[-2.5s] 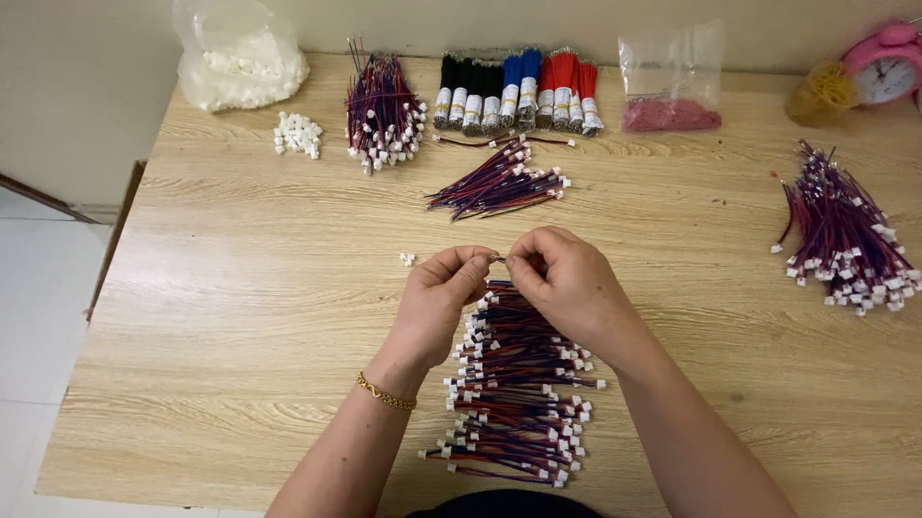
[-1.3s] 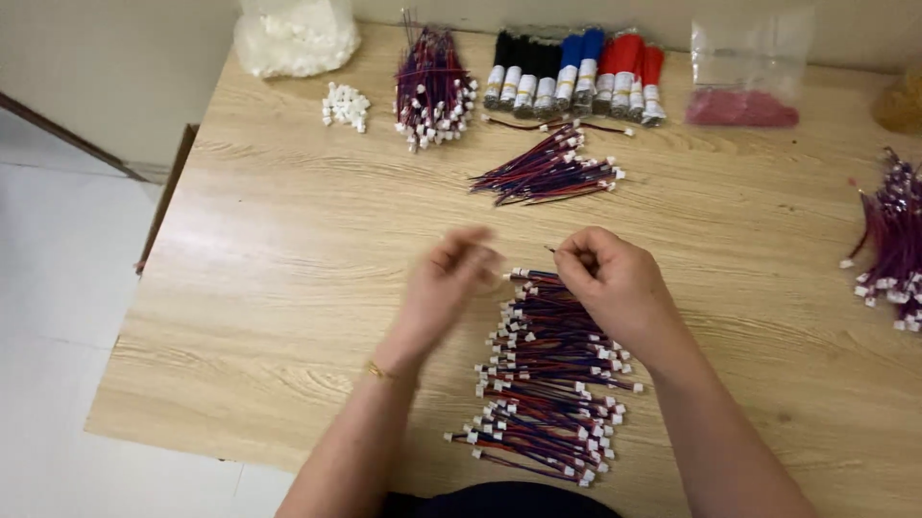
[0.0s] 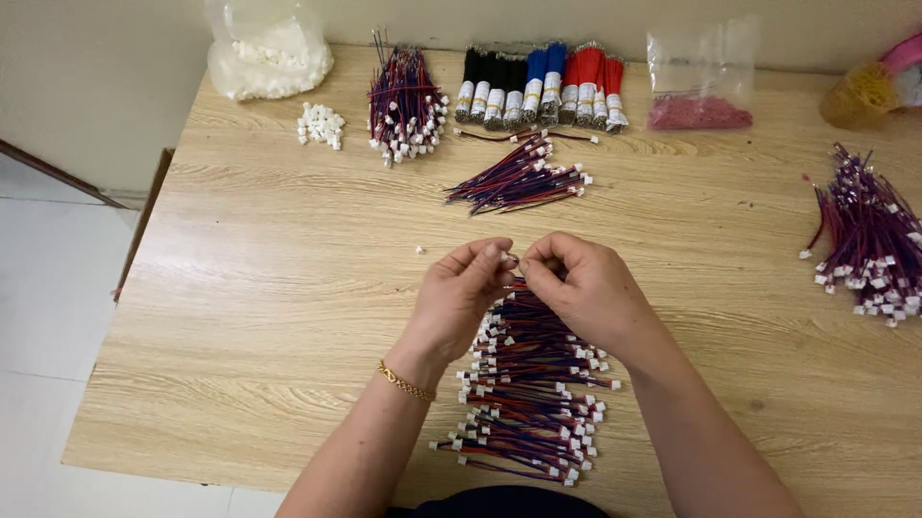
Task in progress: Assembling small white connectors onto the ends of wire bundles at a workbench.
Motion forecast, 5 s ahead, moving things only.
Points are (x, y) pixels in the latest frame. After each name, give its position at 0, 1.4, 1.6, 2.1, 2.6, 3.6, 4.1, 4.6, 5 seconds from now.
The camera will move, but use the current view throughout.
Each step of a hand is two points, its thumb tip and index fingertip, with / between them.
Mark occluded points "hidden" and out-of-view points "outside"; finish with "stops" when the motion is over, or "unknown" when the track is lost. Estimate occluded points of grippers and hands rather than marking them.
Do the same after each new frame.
red and blue wire set with white plug: (521, 263) (528, 265) (530, 264) (534, 254) (544, 255) (547, 267) (547, 276) (557, 285) (555, 288)
small white connector: (506, 256) (514, 258) (516, 257) (522, 246) (530, 245) (541, 250) (529, 255) (537, 267) (537, 269)
left hand: (494, 249)/(508, 245) (500, 248)/(510, 244) (501, 248)/(511, 244) (507, 238)/(516, 236) (517, 238)/(524, 232) (531, 245)/(539, 237) (516, 247)/(524, 242) (523, 259)/(532, 253) (525, 259)/(533, 254)
right hand: (525, 265)/(526, 271) (531, 264)/(536, 272) (533, 263)/(540, 269) (538, 254)/(545, 260) (546, 260)/(551, 265) (559, 264)/(554, 274) (539, 285)/(543, 281) (560, 283)/(564, 292) (560, 283)/(564, 297)

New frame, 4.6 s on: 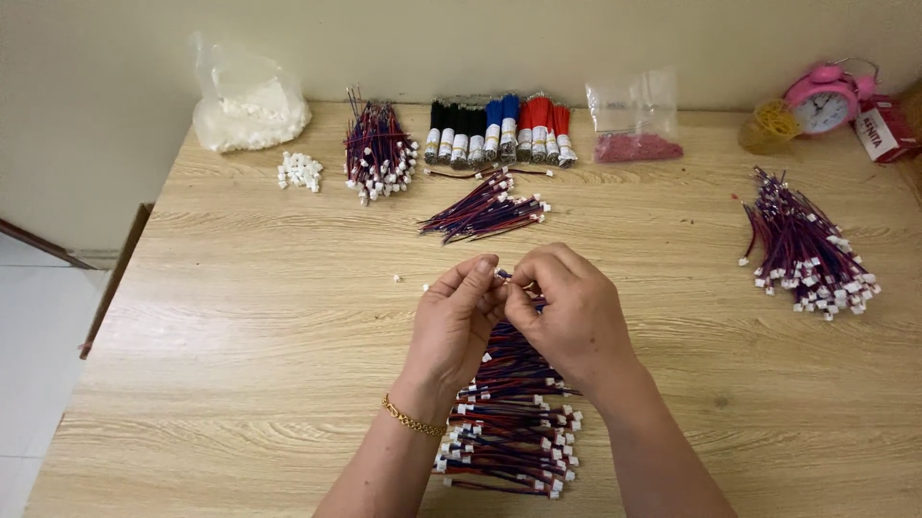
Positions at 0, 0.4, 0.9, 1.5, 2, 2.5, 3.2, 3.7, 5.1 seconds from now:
red and blue wire set with white plug: (516, 285) (515, 288) (511, 291) (495, 290) (518, 276) (523, 284) stops
red and blue wire set with white plug: hidden hidden hidden hidden (505, 222) (520, 244) (526, 271) (492, 290) (503, 277)
left hand: (485, 267)/(494, 262) (487, 266)/(495, 263) (496, 275)/(502, 272) (481, 284)/(485, 275) (479, 294)/(481, 289) (507, 269)/(502, 243) (469, 290)/(476, 291) (486, 293)/(488, 295) (391, 278)/(386, 257)
right hand: (517, 281)/(521, 287) (517, 281)/(520, 291) (513, 286)/(518, 297) (503, 288)/(505, 282) (534, 220)/(538, 207) (549, 252)/(543, 242) (583, 261)/(589, 236) (498, 292)/(499, 293) (500, 284)/(498, 282)

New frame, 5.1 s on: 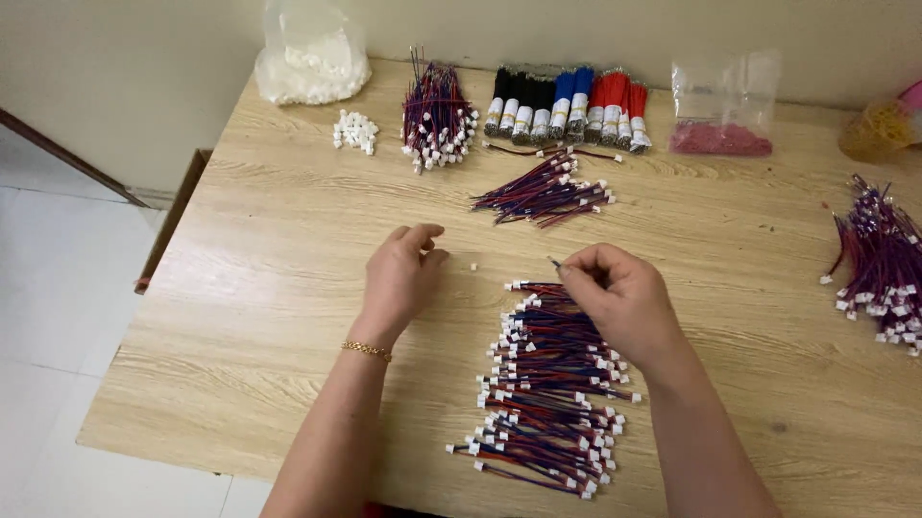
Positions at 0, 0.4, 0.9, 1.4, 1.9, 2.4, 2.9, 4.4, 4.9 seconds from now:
red and blue wire set with white plug: (568, 269) (551, 278) (559, 280) (561, 283) (557, 283) (557, 281) (561, 279) (558, 262) (568, 267)
small white connector: hidden hidden (535, 270) (544, 276) (544, 274) (549, 274) (553, 275) (548, 257) (548, 261)
left hand: (441, 254)/(438, 232) (443, 253)/(440, 250) (520, 257)/(534, 254) (527, 264)/(541, 263) (527, 264)/(540, 261) (539, 259)/(547, 258) (540, 262)/(548, 261) (538, 246)/(546, 248) (537, 250)/(547, 250)
right hand: (563, 276)/(561, 274) (553, 275)/(548, 276) (561, 289)/(565, 291) (567, 288)/(572, 289) (566, 283)/(572, 287) (566, 279)/(576, 283) (578, 280)/(573, 286) (568, 270)/(560, 265) (573, 272)/(580, 279)

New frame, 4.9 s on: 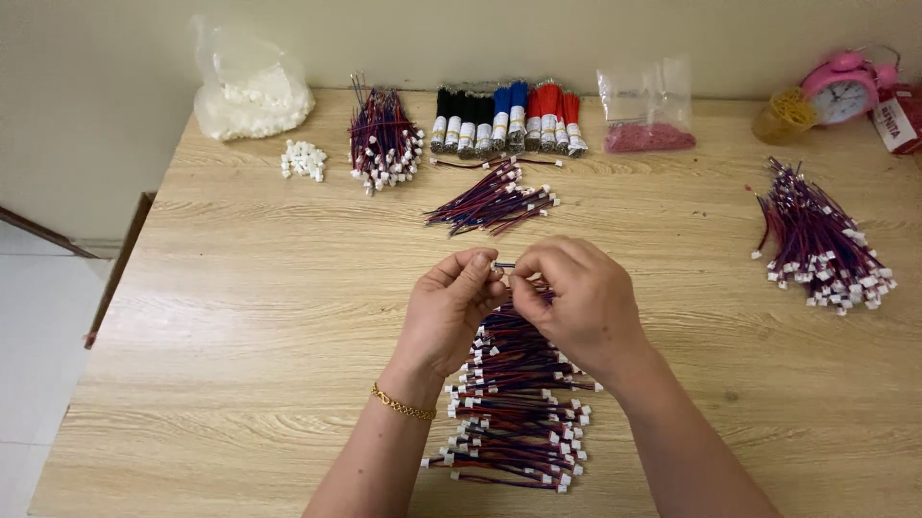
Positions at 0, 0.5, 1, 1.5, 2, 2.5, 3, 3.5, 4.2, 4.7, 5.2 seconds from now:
red and blue wire set with white plug: hidden hidden hidden (520, 217) (519, 213) (548, 234) (547, 235) (513, 252) (503, 258) (501, 253) (493, 303)
small white connector: (494, 266) (498, 269) (484, 276) (471, 282) hidden hidden hidden hidden hidden hidden hidden
left hand: (483, 257)/(494, 256) (486, 260)/(497, 258) (494, 271)/(503, 269) (477, 282)/(475, 277) (476, 243)/(480, 234) (543, 238)/(550, 234) (511, 253)/(521, 251) (486, 260)/(493, 264) (482, 259)/(489, 258) (482, 257)/(487, 260) (485, 305)/(486, 304)
right hand: (514, 273)/(521, 279) (520, 270)/(529, 281) (510, 280)/(520, 288) (573, 211)/(575, 200) (566, 221)/(570, 217) (556, 242)/(550, 232) (582, 235)/(588, 221) (541, 243)/(538, 231) (510, 267)/(514, 271) (508, 258)/(505, 257) (504, 311)/(501, 309)

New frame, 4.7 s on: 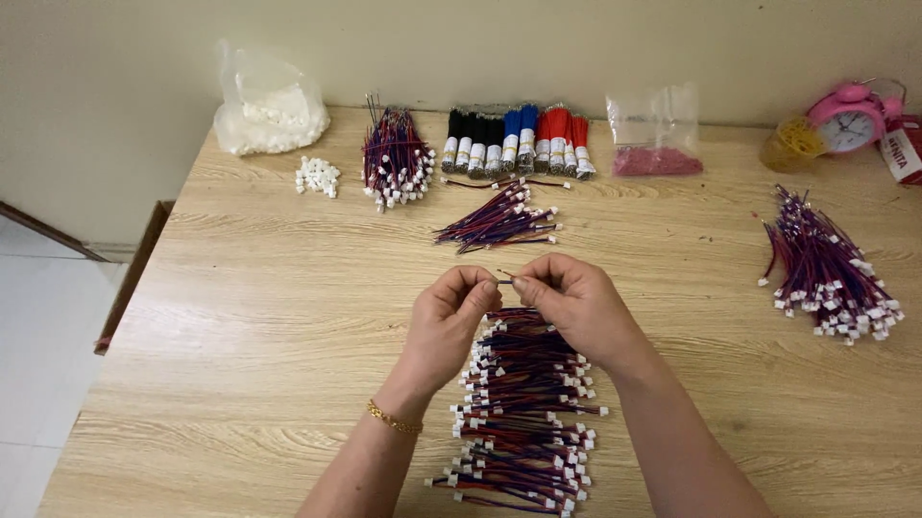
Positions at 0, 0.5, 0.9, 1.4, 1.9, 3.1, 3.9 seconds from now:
red and blue wire set with white plug: (511, 279) (503, 329) (516, 297) (505, 287) (505, 302) stops
small white connector: (442, 296) (442, 296) (442, 296) (465, 298) (493, 301) (493, 295) (486, 298)
left hand: (493, 283)/(497, 285) (495, 331)/(496, 330) (442, 301)/(437, 282) (463, 289)/(462, 278) (484, 302)/(490, 292) (490, 296)/(494, 292) (478, 298)/(485, 287)
right hand: (518, 284)/(515, 283) (513, 337)/(511, 334) (516, 301)/(514, 300) (506, 285)/(501, 287) (506, 307)/(506, 305) (502, 300)/(506, 298) (503, 307)/(508, 308)

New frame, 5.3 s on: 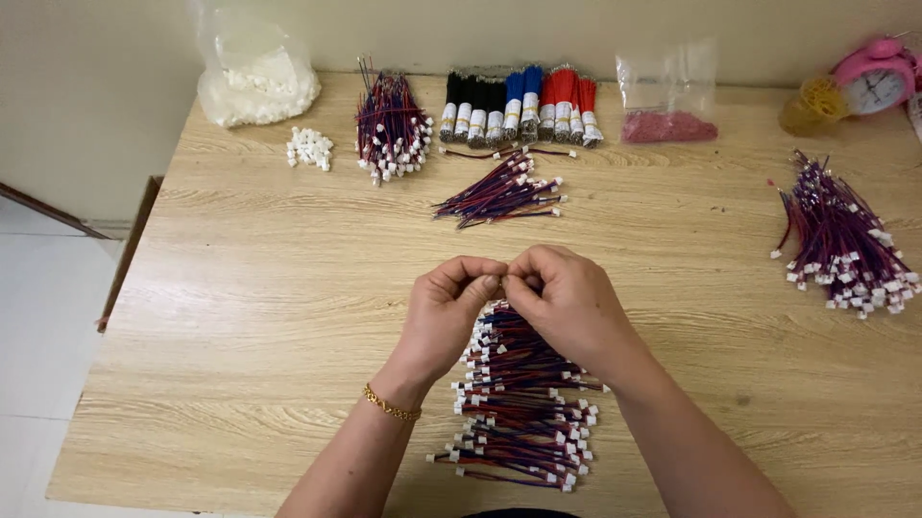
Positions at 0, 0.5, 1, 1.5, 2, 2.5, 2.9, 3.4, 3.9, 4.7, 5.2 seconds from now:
red and blue wire set with white plug: (506, 282) (514, 270) (515, 271) (517, 275) (537, 270) (540, 281) (540, 281) (540, 281) (540, 281) hidden hidden
red and blue wire set with white plug: (519, 216) (519, 216) (519, 216) (519, 216) (521, 215) (539, 225) (561, 250) (549, 251) (524, 261) (506, 259) (534, 253)
left hand: (499, 275)/(505, 265) (488, 261)/(497, 251) (487, 268)/(497, 258) (494, 274)/(500, 265) (491, 284)/(495, 274) (519, 243)/(513, 204) (553, 246)/(560, 248) (508, 262)/(513, 265) (505, 256)/(512, 258) (499, 258)/(496, 257) (349, 148)/(359, 144)
right hand: (506, 281)/(511, 287) (512, 276)/(511, 270) (513, 271)/(523, 277) (506, 276)/(518, 281) (552, 230)/(565, 218) (575, 233)/(577, 225) (579, 260)/(571, 250) (568, 254)/(561, 235) (539, 265)/(540, 268) (521, 256)/(515, 257) (538, 257)/(547, 271)

